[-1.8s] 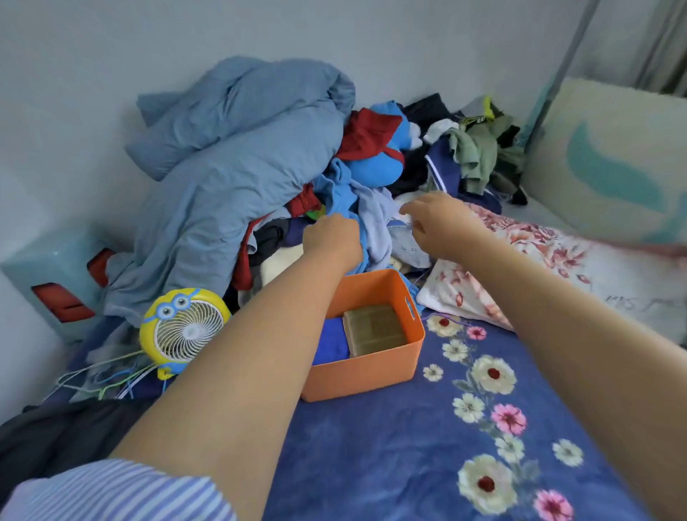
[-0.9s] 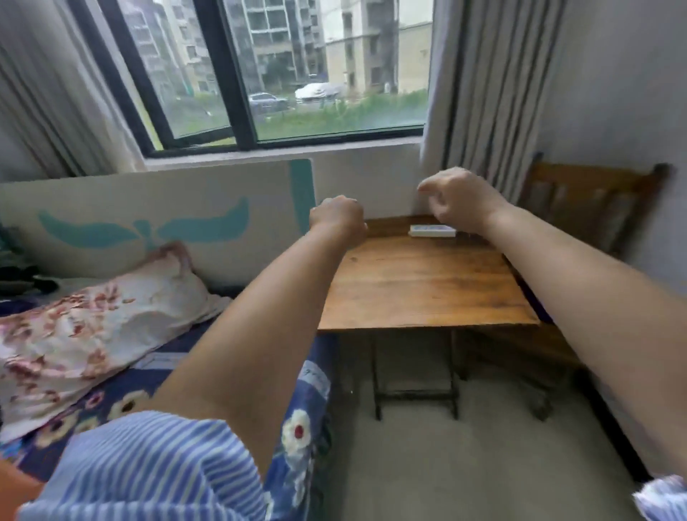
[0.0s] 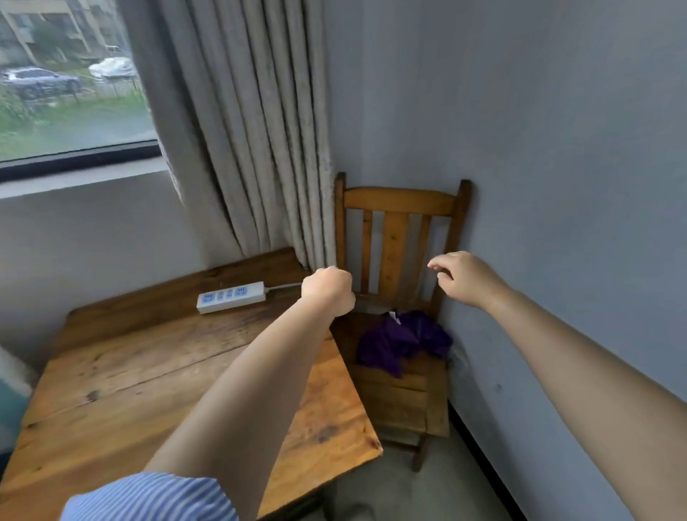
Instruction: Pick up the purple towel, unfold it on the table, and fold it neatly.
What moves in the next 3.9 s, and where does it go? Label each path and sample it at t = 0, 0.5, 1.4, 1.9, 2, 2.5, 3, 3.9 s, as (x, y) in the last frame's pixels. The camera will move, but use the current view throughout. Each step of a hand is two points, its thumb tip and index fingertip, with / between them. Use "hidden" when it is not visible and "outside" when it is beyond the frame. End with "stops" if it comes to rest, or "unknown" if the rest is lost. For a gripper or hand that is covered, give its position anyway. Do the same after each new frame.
purple towel: (401, 338) (401, 338) (400, 331) (364, 256) (337, 244) (108, 277) (97, 436) (149, 462)
left hand: (344, 287)/(341, 289) (363, 297)/(360, 302) (372, 325)/(371, 331) (332, 246)/(334, 253) (306, 234)/(307, 241) (25, 267)/(30, 278) (52, 468)/(52, 481) (92, 461)/(99, 468)
right hand: (443, 271)/(426, 263) (426, 301)/(424, 300) (420, 324)/(423, 330) (376, 241)/(386, 245) (352, 224)/(362, 228) (125, 230)/(128, 227) (185, 404)/(175, 400) (205, 423)/(206, 427)

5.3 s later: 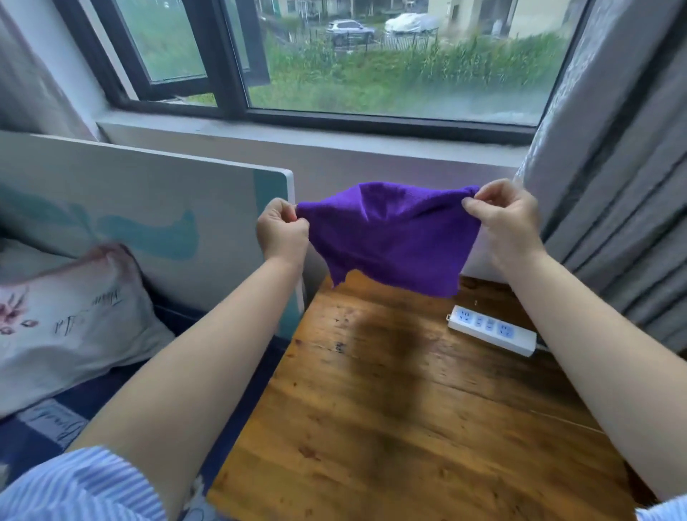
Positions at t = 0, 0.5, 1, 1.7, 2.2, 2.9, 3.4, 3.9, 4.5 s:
purple towel: (389, 234) (389, 405) (386, 458) (390, 456) (392, 441) (389, 460) (392, 467) (389, 467) (382, 379)
left hand: (297, 227)/(289, 222) (298, 430)/(300, 424) (296, 495)/(302, 505) (341, 359)/(346, 351) (354, 362)/(353, 363) (341, 376)/(339, 378) (337, 376)/(332, 377) (328, 368)/(329, 365) (316, 294)/(310, 296)
right hand: (460, 203)/(479, 201) (480, 484)/(474, 481) outside (447, 374)/(447, 356) (453, 378)/(455, 373) (460, 422)/(463, 420) (477, 388)/(474, 380) (472, 391)/(471, 390) (497, 331)/(492, 327)

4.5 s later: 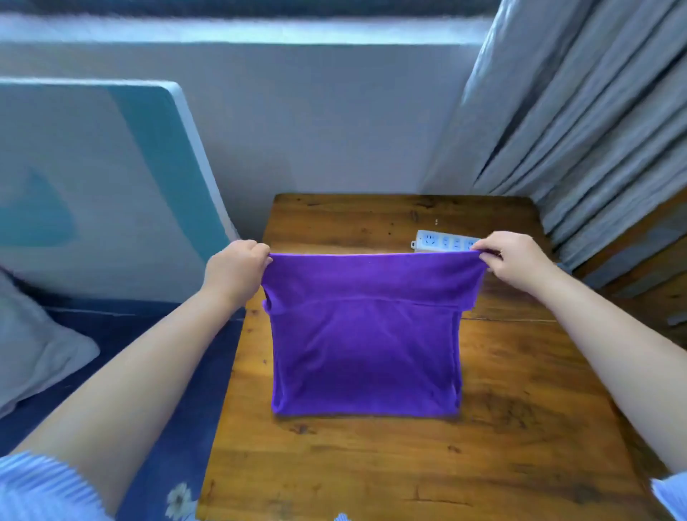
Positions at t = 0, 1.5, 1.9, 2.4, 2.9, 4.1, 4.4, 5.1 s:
purple towel: (367, 333) (342, 188) (339, 310) (350, 379) (349, 376) (355, 356) (355, 297) (351, 330)
left hand: (263, 254)/(255, 257) (161, 126)/(172, 117) (224, 342)/(229, 341) (243, 467)/(254, 462) (299, 354)/(299, 352) (287, 268)/(284, 268) (271, 251)/(270, 252) (259, 361)/(268, 357)
right hand: (482, 250)/(474, 246) (533, 110)/(516, 103) (456, 363)/(458, 372) (447, 483)/(440, 471) (380, 362)/(377, 352) (432, 268)/(430, 267) (441, 250)/(438, 242) (472, 402)/(454, 385)

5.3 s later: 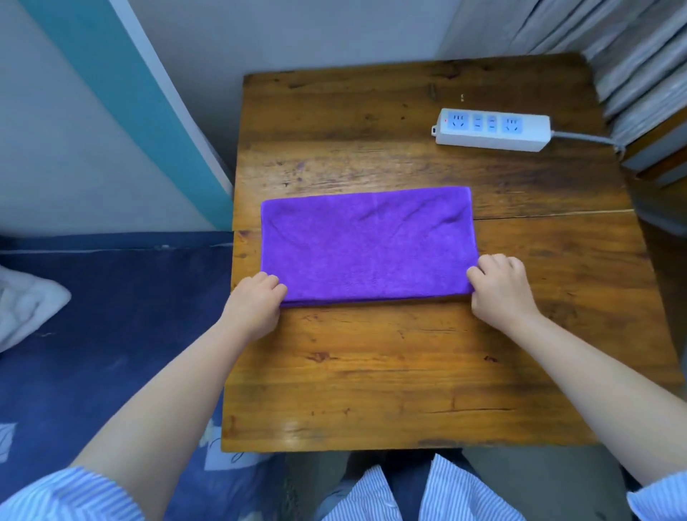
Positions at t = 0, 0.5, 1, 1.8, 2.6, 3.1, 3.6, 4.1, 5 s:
purple towel: (368, 246) (368, 246) (374, 246) (370, 243) (314, 244) (312, 244) (308, 251) (312, 251) (313, 249)
left hand: (262, 313)/(267, 311) (332, 217)/(320, 192) (302, 217)/(279, 192) (371, 261)/(350, 229) (255, 305)/(266, 295) (274, 255)/(268, 267) (261, 280)/(264, 285) (302, 273)/(290, 253) (299, 293)/(288, 278)
right hand: (484, 304)/(484, 300) (353, 221)/(351, 200) (453, 214)/(467, 190) (459, 239)/(462, 239) (272, 273)/(276, 265) (334, 262)/(329, 265) (324, 271)/(325, 252) (309, 242)/(306, 215) (360, 280)/(350, 284)

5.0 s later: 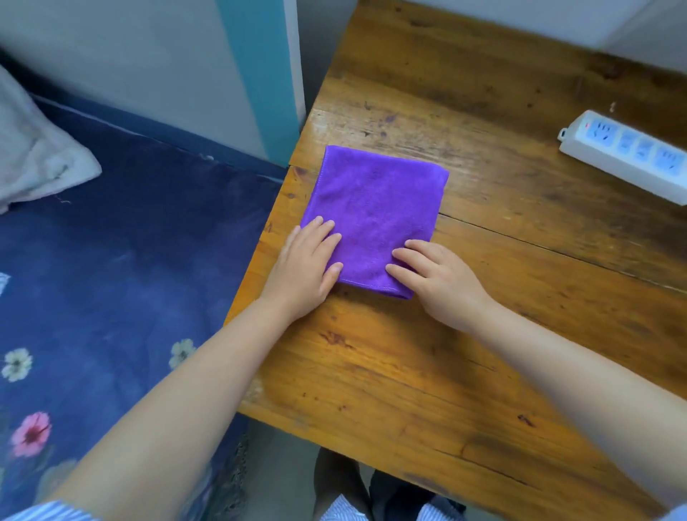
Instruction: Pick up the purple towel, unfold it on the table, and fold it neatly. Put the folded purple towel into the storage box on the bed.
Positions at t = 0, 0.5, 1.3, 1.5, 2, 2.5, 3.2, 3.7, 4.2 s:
purple towel: (374, 219) (340, 261) outside outside hidden hidden outside outside outside
left hand: (340, 263)/(332, 241) (272, 337)/(280, 313) outside outside unknown
right hand: (413, 275)/(398, 274) (391, 294)/(369, 287) outside outside unknown

